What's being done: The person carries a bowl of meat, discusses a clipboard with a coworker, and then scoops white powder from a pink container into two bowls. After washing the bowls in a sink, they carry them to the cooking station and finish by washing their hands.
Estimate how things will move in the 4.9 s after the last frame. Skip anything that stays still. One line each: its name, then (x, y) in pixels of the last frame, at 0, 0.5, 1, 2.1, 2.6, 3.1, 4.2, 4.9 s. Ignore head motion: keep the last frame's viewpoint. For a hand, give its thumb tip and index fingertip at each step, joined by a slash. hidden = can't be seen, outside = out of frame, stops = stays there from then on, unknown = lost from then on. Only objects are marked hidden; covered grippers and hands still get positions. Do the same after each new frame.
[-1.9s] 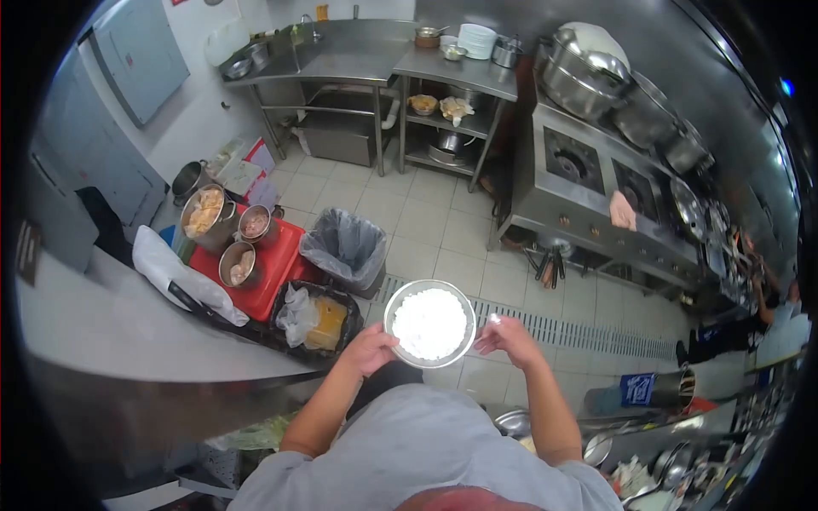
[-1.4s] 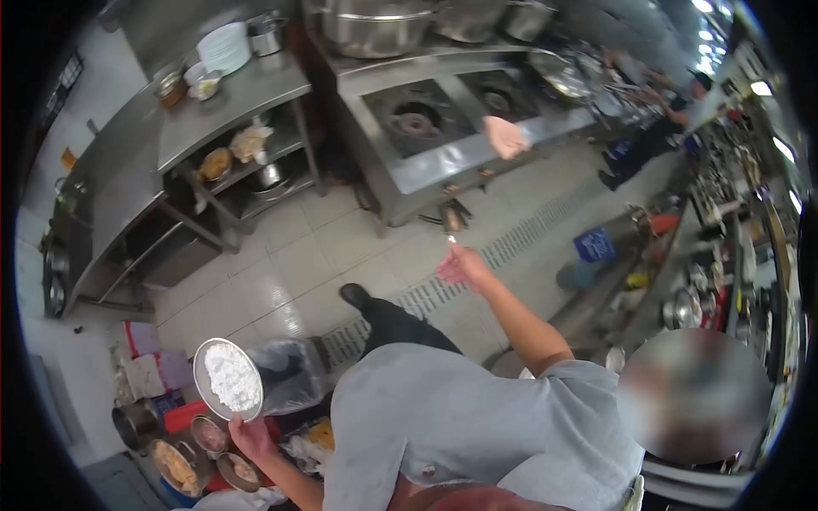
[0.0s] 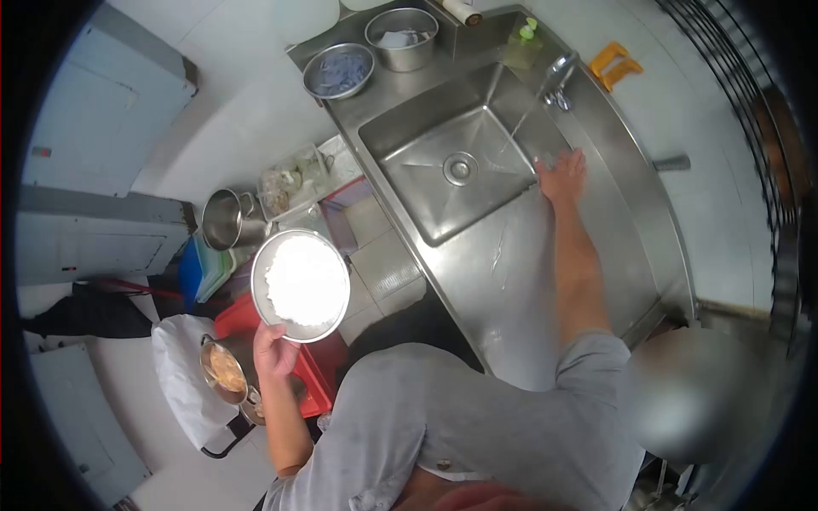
steel bowl of white powder: (300, 285) (367, 173) (432, 128) (502, 147) (471, 129) (430, 97) (480, 140) (474, 136)
chrome faucet handle: (557, 100) (579, 126) stops
left hand: (282, 328)/(283, 290) (327, 190)/(343, 172) (400, 133)/(419, 129) (471, 146)/(483, 140) (438, 133)/(454, 123) (399, 104)/(415, 87) (449, 144)/(463, 137) (442, 139)/(457, 132)
right hand: (546, 158)/(574, 151) (576, 123)/(579, 121) (522, 125)/(512, 132) (546, 125)/(537, 120) (549, 127)/(540, 118) (534, 122)/(530, 119) (541, 122)/(529, 122) (547, 119)/(543, 123)

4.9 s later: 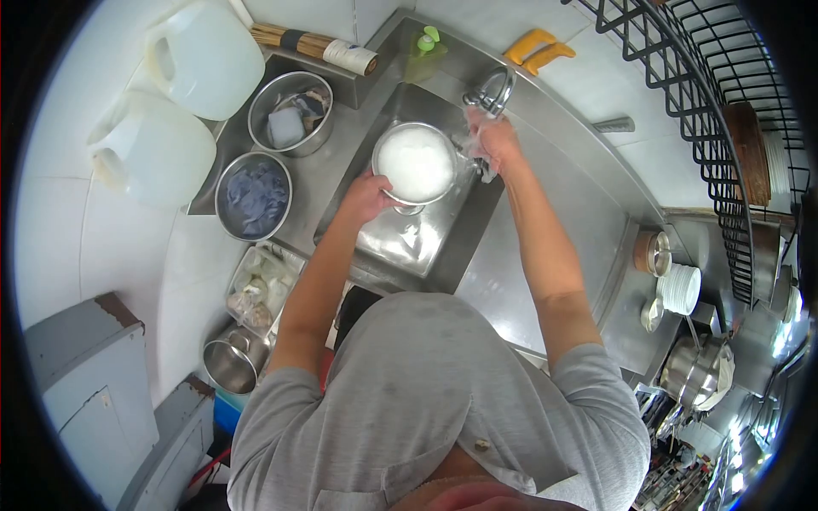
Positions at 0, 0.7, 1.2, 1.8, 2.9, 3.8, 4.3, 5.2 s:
steel bowl of white powder: (414, 164) (406, 165) (425, 158) (383, 181) (532, 338) (573, 499) outside (626, 498)
chrome faucet handle: (486, 103) (486, 103) (486, 103) (488, 111) (572, 209) hidden hidden hidden
left hand: (391, 184)/(396, 167) (383, 187)/(390, 170) (399, 179)/(405, 163) (359, 208)/(364, 189) (513, 338)/(524, 325) (611, 434)/(608, 433) (627, 473)/(623, 472) (626, 483)/(624, 482)
right hand: (471, 119)/(468, 123) (463, 132)/(457, 129) (479, 130)/(474, 126) (495, 101)/(490, 103) (530, 374)/(524, 373) (556, 505)/(556, 502) outside (617, 504)/(616, 503)

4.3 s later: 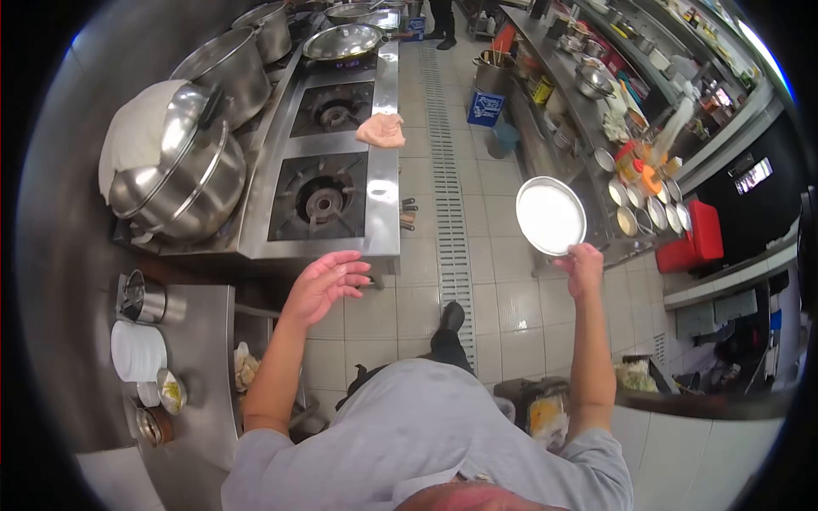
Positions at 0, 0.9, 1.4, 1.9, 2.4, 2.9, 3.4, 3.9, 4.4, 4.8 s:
steel bowl of white powder: (551, 216) (499, 34) (449, 10) (410, 9) (393, 12) (387, 16) (386, 16) (386, 16) hidden hidden
left hand: (342, 269)/(357, 257) (456, 78)/(458, 81) (453, 123)/(449, 130) (462, 126)/(464, 130) (494, 124)/(491, 127) (490, 103)/(489, 108) (515, 115)/(514, 120) (532, 170)/(533, 170) (523, 272)/(526, 271) (546, 261)/(543, 264)
right hand: (572, 247)/(569, 247) (518, 44)/(516, 46) (464, 14)/(463, 16) (423, 11)/(422, 12) (405, 11)/(404, 13) (400, 15)/(400, 16) (410, 15)/(408, 20) (448, 84)/(454, 85) (425, 146)/(427, 154) (379, 325)/(375, 330)

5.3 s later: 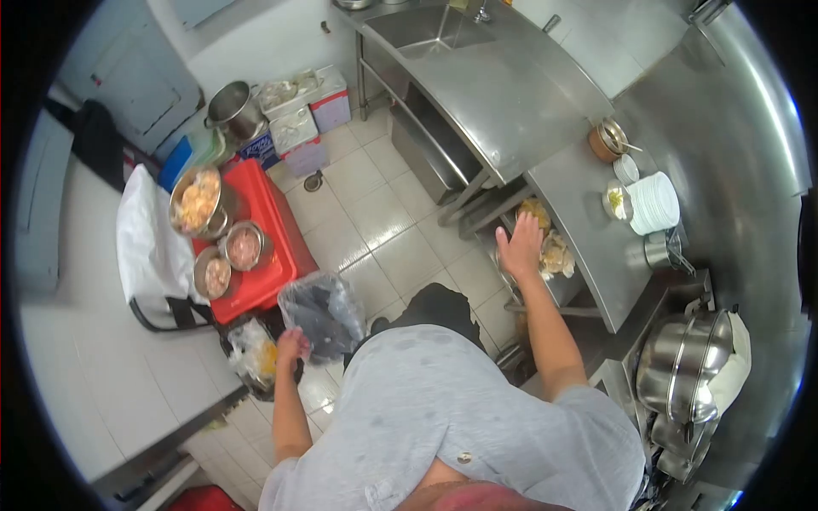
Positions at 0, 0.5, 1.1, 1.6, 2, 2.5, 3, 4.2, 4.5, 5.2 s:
chrome faucet handle: (484, 17) (484, 17) (484, 17) (484, 17) (484, 17) (480, 8) (475, 4) (491, 26) (472, 3) hidden
left hand: (300, 330)/(303, 335) (303, 157)/(307, 166) (344, 28)/(348, 36) (386, 6)/(388, 14) (402, 3)/(404, 10) (441, 10)/(441, 21) (465, 11)/(468, 15) outside (298, 53)/(291, 63) (264, 147)/(263, 155)
right hand: (500, 232)/(525, 215) (452, 70)/(480, 67) (482, 75)/(507, 73) (496, 52)/(518, 55) (492, 18)/(490, 26) (476, 11)/(479, 9) (451, 14)/(463, 18) (493, 22)/(492, 23) (459, 7)/(452, 12) (285, 77)/(287, 73)

